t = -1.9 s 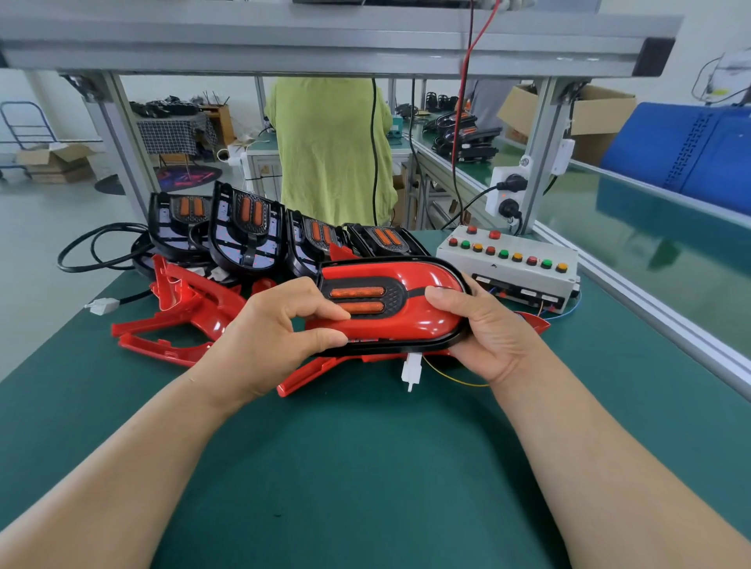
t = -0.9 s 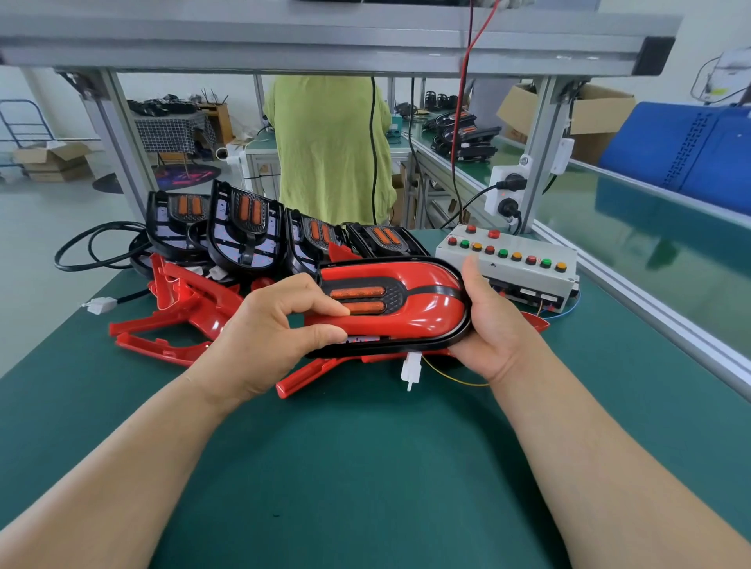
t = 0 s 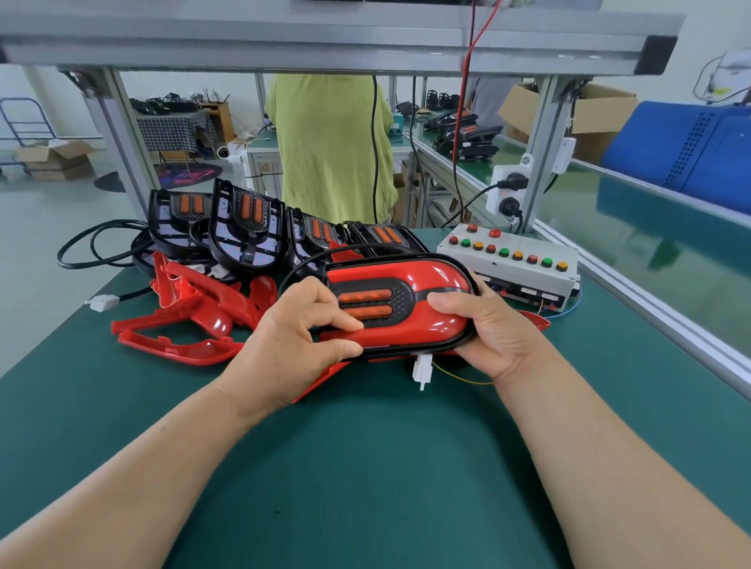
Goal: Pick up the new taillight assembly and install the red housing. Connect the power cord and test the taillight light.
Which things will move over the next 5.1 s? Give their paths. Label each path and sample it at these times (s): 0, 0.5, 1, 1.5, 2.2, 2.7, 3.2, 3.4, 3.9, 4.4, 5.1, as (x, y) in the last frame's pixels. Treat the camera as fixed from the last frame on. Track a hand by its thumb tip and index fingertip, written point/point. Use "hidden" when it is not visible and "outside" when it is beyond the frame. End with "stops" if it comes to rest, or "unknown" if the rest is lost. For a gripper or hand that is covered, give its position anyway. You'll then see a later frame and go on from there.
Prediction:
red and black taillight assembly: (397, 305) (399, 302) (393, 303) (394, 299) (393, 300) (398, 289) (376, 313) (378, 317) (409, 359) (406, 361) (404, 365)
black power cord with white plug: (422, 368) (425, 366) (416, 367) (417, 364) (418, 366) (424, 363) (412, 379) (418, 383) (402, 226) (385, 214) (354, 264)
left hand: (357, 345)/(360, 329) (335, 309)/(326, 322) (336, 330)/(354, 342) (340, 330)/(352, 337) (340, 328)/(349, 334) (335, 378)/(347, 345) (307, 276)/(342, 295) (319, 286)/(344, 297) (354, 319)/(366, 331) (350, 307)/(360, 337) (295, 267)/(312, 288)
right hand: (424, 308)/(414, 269) (428, 302)/(419, 264) (418, 305)/(411, 267) (421, 302)/(413, 265) (425, 300)/(412, 265) (437, 288)/(418, 260) (416, 302)/(398, 269) (429, 278)/(402, 269) (464, 285)/(471, 240) (443, 277)/(443, 258) (425, 273)/(406, 251)

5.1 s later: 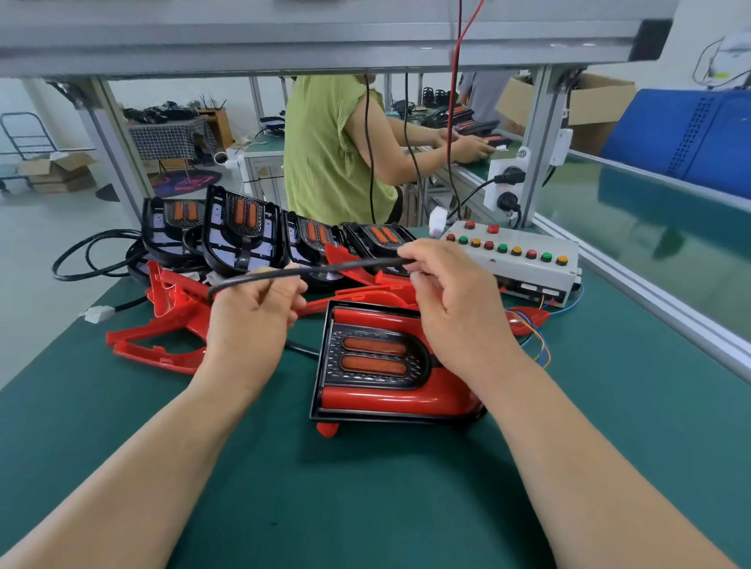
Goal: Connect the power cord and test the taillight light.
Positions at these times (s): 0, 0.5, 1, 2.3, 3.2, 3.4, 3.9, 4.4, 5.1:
black power cord with white plug: (346, 266) (361, 248) (422, 245) (346, 261) (386, 284) (386, 283) (390, 284) (393, 284) (396, 287)
multicolored test lead with white connector: (530, 334) (530, 334) (530, 334) (466, 274) (412, 286) (410, 287) (411, 287) (419, 284) (416, 291)
left hand: (286, 271)/(304, 292) (306, 214)/(333, 231) (430, 219)/(427, 218) (344, 259)/(359, 244) (383, 296)/(394, 279) stops
right hand: (419, 273)/(399, 251) (410, 293)/(391, 252) (404, 294)/(387, 250) (463, 275)/(461, 278) (412, 293)/(402, 279) (411, 297)/(400, 279) (409, 302)/(409, 263) (426, 296)/(419, 278) (427, 296)/(422, 259)

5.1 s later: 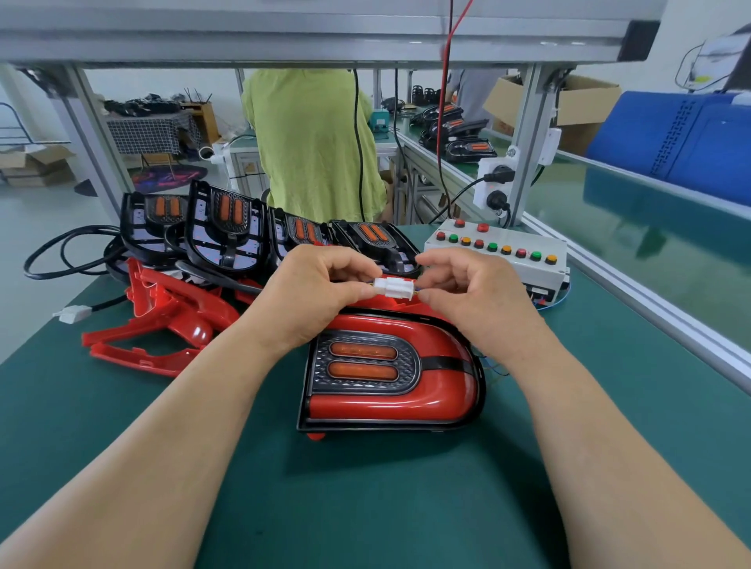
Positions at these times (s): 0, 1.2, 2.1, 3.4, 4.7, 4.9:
black power cord with white plug: (386, 286) (399, 274) (361, 289) stops
multicolored test lead with white connector: (407, 290) (413, 285) (421, 300) stops
left hand: (374, 291)/(382, 276) (390, 266)/(396, 254) (345, 289)/(351, 280) stops
right hand: (417, 295)/(412, 257) (411, 294)/(415, 250) (426, 264)/(442, 232) (410, 275)/(421, 242) (434, 266)/(454, 238) (436, 269)/(454, 237)

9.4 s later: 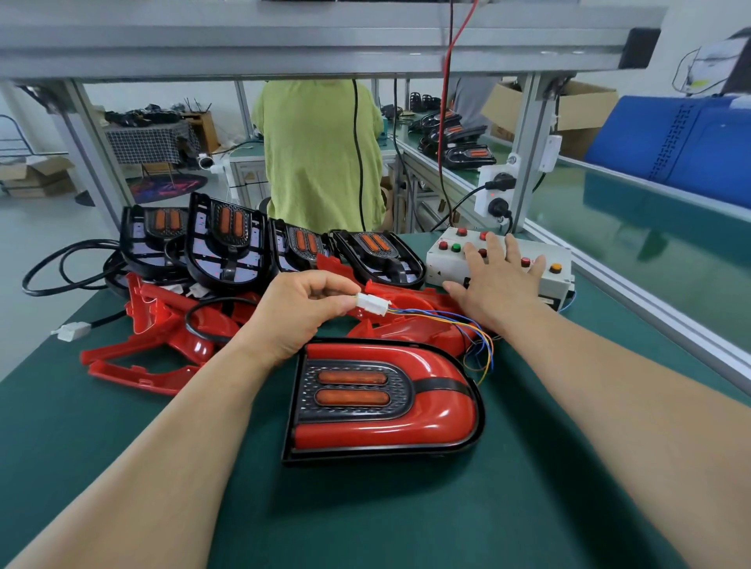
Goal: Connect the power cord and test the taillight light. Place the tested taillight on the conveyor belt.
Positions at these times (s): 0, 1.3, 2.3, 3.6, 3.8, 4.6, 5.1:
black power cord with white plug: (368, 303) (368, 302) (368, 302) (351, 295) (346, 306) (329, 331) (356, 291)
multicolored test lead with white connector: (429, 313) (429, 314) (396, 307) (434, 295) (433, 300) (445, 387) (445, 387)
left hand: (351, 302)/(358, 293) (354, 303)/(359, 293) (362, 303)/(369, 296) (339, 299)/(348, 292) (340, 312)/(345, 305) (310, 353)/(330, 344) (362, 308)/(343, 334)
right hand: (445, 277)/(468, 239) (443, 239)/(449, 226) (377, 314)/(373, 306) (417, 311)/(430, 299) (415, 314)/(421, 288) (394, 330)/(398, 366) (392, 311)/(390, 339)

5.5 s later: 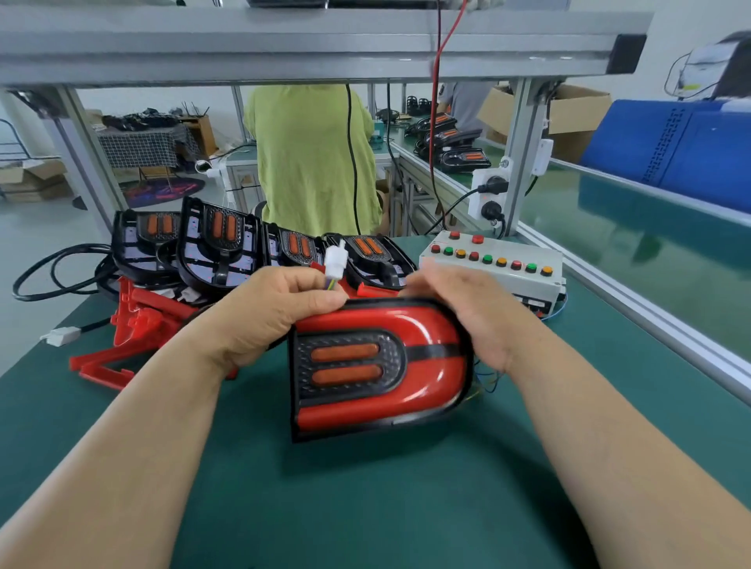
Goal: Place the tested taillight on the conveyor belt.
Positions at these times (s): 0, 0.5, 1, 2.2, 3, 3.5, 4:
red and black taillight assembly: (378, 366) (384, 266) (376, 273) (417, 263) (446, 241) (442, 254) (385, 284)
black power cord with white plug: (336, 262) (290, 217) (288, 361) (333, 272) (355, 330) (334, 247) (291, 186)
left hand: (348, 302)/(350, 305) (305, 228)/(335, 246) (311, 292)/(339, 293) (322, 260)/(326, 358) (333, 288)/(326, 337) (316, 253)/(381, 323) (322, 223)/(370, 275)
right hand: (416, 260)/(400, 288) (399, 251)/(350, 256) (408, 260)/(361, 261) (451, 252)/(386, 246) (479, 231)/(432, 216) (477, 248)/(404, 232) (403, 269)/(371, 275)

